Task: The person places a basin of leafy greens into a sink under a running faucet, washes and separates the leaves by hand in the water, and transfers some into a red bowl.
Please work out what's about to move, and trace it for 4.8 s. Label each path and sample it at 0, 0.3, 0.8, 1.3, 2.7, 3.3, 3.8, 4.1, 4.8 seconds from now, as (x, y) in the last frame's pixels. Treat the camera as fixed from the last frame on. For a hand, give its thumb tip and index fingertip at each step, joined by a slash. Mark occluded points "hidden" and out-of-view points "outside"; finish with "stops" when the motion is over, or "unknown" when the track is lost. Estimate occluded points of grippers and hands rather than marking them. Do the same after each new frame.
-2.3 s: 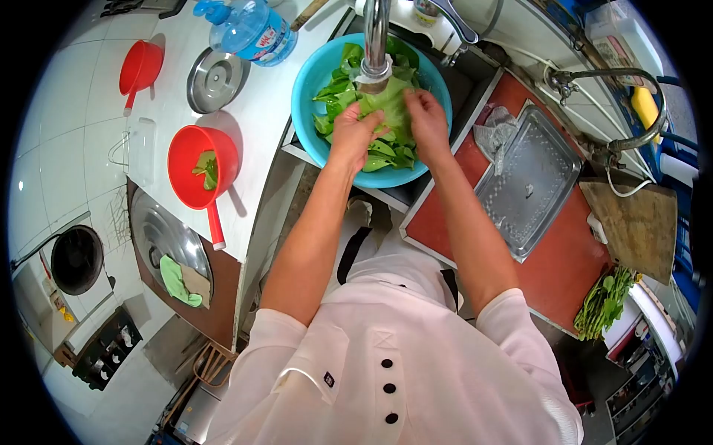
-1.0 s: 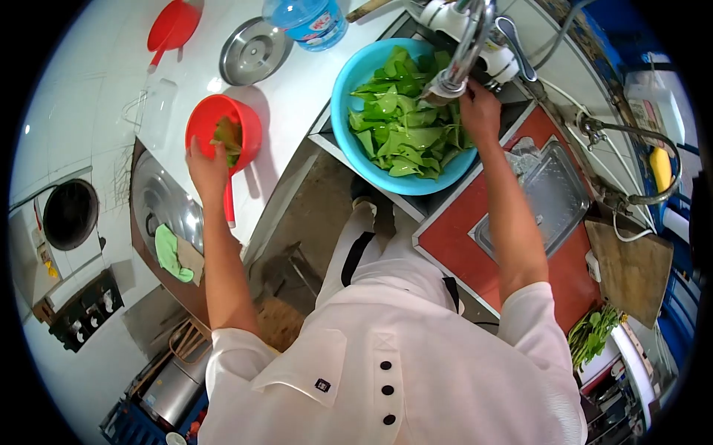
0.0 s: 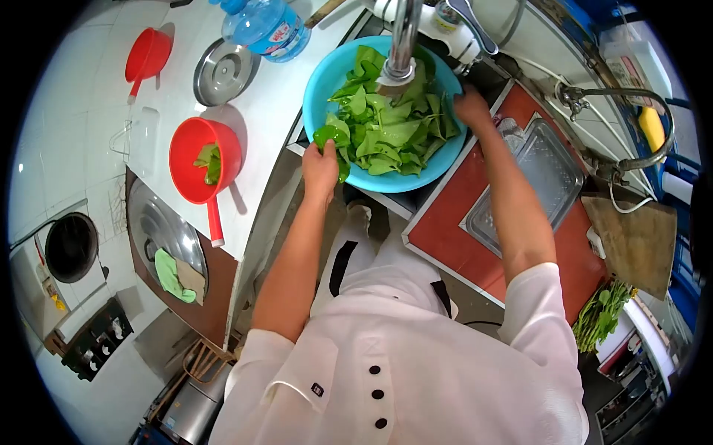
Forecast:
green leaf: (331, 141) (331, 130) (388, 118) (391, 124) (380, 111) (385, 119) (413, 112) (383, 97) (182, 159)
left hand: (330, 142)/(334, 140) (327, 131)/(319, 125) (384, 113)/(385, 110) (375, 105)/(386, 105) (377, 107)/(386, 111) (400, 136)/(399, 137) (402, 100)/(401, 105) (373, 84)/(375, 88) (167, 162)/(171, 162)
right hand: (455, 95)/(460, 92) (463, 106)/(472, 97) (460, 118)/(468, 110) (396, 114)/(397, 105) (412, 108)/(402, 114) (403, 120)/(405, 113) (440, 90)/(432, 95) (423, 87)/(412, 88) (385, 125)/(380, 124)

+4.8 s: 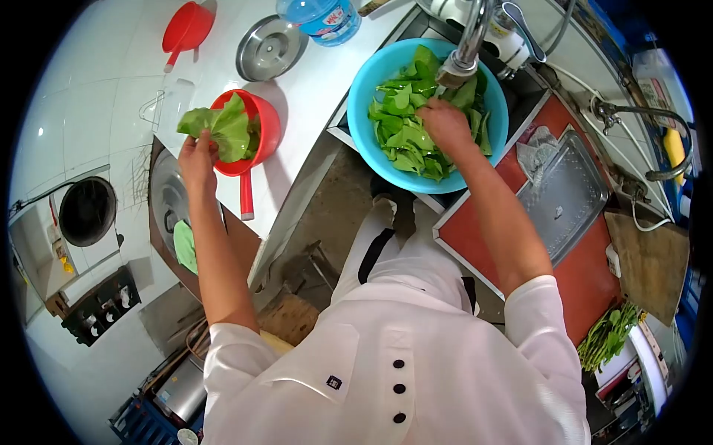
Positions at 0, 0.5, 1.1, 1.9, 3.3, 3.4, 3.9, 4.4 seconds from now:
green leaf: (222, 127) (246, 131) stops
green leaf: hidden (454, 105) (443, 114) (434, 114) (443, 119) (443, 121) (423, 106) (207, 126)
left hand: (205, 128)/(209, 129) (374, 121)/(370, 104) (432, 107)/(438, 115) (411, 95)/(415, 100) (440, 104)/(447, 91) (439, 104)/(445, 88) (405, 83)/(408, 72) (202, 126)/(198, 113)
right hand: (429, 119)/(423, 117) (461, 86)/(455, 90) (447, 107)/(449, 102) (442, 96)/(438, 92) (459, 118)/(456, 114) (460, 119)/(457, 114) (459, 118)/(454, 114) (441, 142)/(433, 126)

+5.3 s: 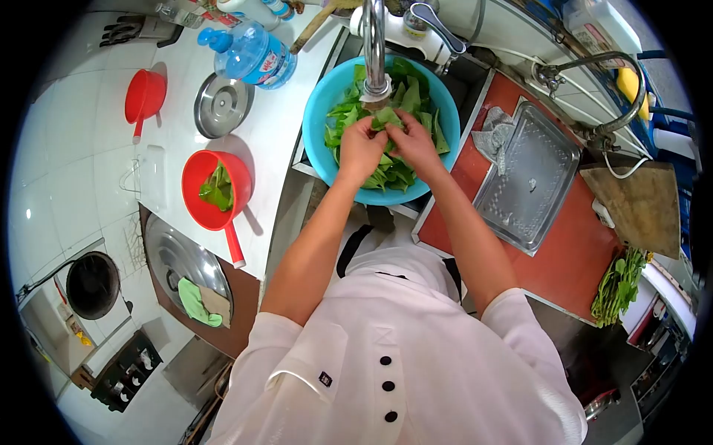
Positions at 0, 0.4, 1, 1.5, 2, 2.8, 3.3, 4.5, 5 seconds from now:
green leaf: (384, 118) (378, 130) (380, 135) (383, 126) (388, 128) (228, 147) (213, 168) (217, 184) (217, 184)
green leaf: hidden hidden hidden hidden hidden hidden (394, 118) (379, 125) (357, 114)
left hand: (386, 133)/(388, 124) (377, 139)/(380, 125) (371, 111)/(378, 113) (361, 122)/(360, 116) (379, 124)/(381, 119) (208, 155)/(214, 146) (222, 173)/(212, 166) (365, 106)/(371, 105) (350, 100)/(366, 97)
right hand: (388, 127)/(388, 116) (390, 111)/(384, 116) (379, 104)/(377, 105) (386, 125)/(385, 110) (407, 132)/(403, 123) (399, 137)/(386, 126) (404, 111)/(400, 104) (388, 100)/(382, 106) (360, 132)/(356, 108)

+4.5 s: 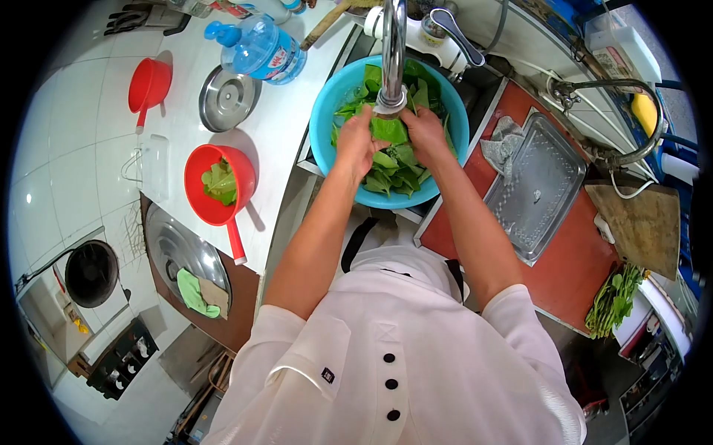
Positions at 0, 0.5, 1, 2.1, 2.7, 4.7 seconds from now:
green leaf: (389, 129) (367, 118) (389, 137) (196, 162) (217, 187) (217, 187)
green leaf: hidden hidden hidden (412, 121) (390, 133) (359, 108)
left hand: (375, 109)/(382, 109) (360, 102)/(376, 100) (372, 120)/(381, 115) (203, 166)/(197, 157) (391, 154)/(361, 115) (342, 116)/(347, 115)
right hand: (399, 104)/(392, 109) (369, 137)/(367, 112) (407, 142)/(407, 128) (418, 115)/(421, 103) (417, 126)/(408, 106) (482, 101)/(485, 85)

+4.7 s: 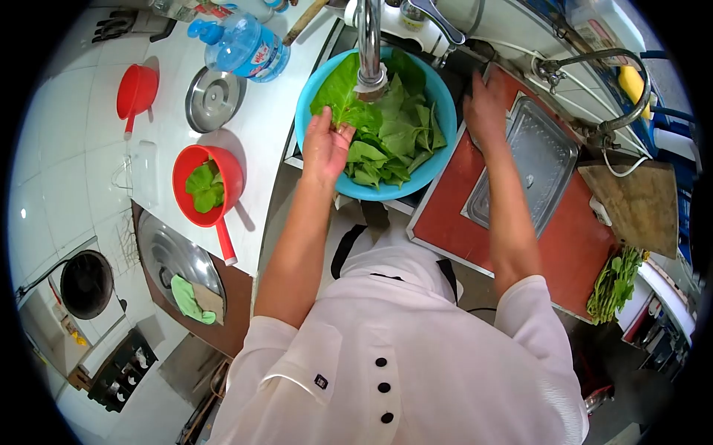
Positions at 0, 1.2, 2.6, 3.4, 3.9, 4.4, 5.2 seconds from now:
green leaf: (343, 98) (383, 114) (346, 110) (326, 132) (179, 190) (205, 172) (209, 183)
green leaf: hidden hidden hidden hidden hidden (384, 120) (368, 122)
left hand: (326, 106)/(331, 106) (366, 136)/(376, 115) (356, 115)/(361, 114) (312, 138)/(322, 133) (194, 198)/(175, 189) (213, 176)/(206, 170) (371, 119)/(374, 120)
right hand: (467, 85)/(469, 68) (391, 102)/(380, 100) (359, 157)/(356, 142) (422, 136)/(418, 128) (417, 137)/(415, 130) (413, 111)/(410, 112) (388, 105)/(386, 116)

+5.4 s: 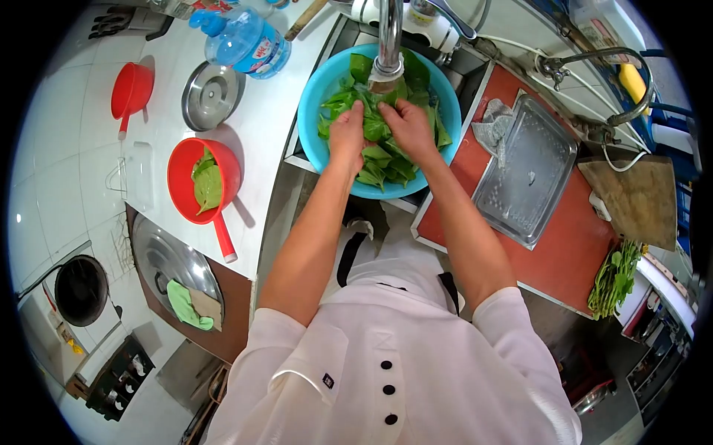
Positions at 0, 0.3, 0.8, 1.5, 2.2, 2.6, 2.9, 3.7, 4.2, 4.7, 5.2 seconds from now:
green leaf: (374, 122) (375, 110) (370, 117) (378, 125) (327, 101) (173, 177) (196, 179) (207, 182) stops
green leaf: hidden hidden hidden hidden hidden hidden (367, 107) (380, 111) (385, 115) (375, 109) (375, 113)
left hand: (365, 108)/(372, 109) (363, 109)/(354, 101) (356, 110)/(367, 111) (371, 117)/(375, 117) (312, 102)/(315, 91) (194, 190)/(176, 173) (233, 175)/(213, 162) (384, 109)/(376, 116) (373, 111)/(362, 114) (359, 106)/(354, 100) (362, 107)/(365, 100)
right hand: (384, 105)/(384, 115) (390, 104)/(391, 104) (375, 168)/(368, 147) (402, 116)/(400, 108) (401, 137)/(400, 129) (360, 120)/(362, 110) (365, 110)/(370, 105) (391, 105)/(383, 106) (400, 97)/(388, 101) (387, 99)/(387, 90) (384, 154)/(379, 138)

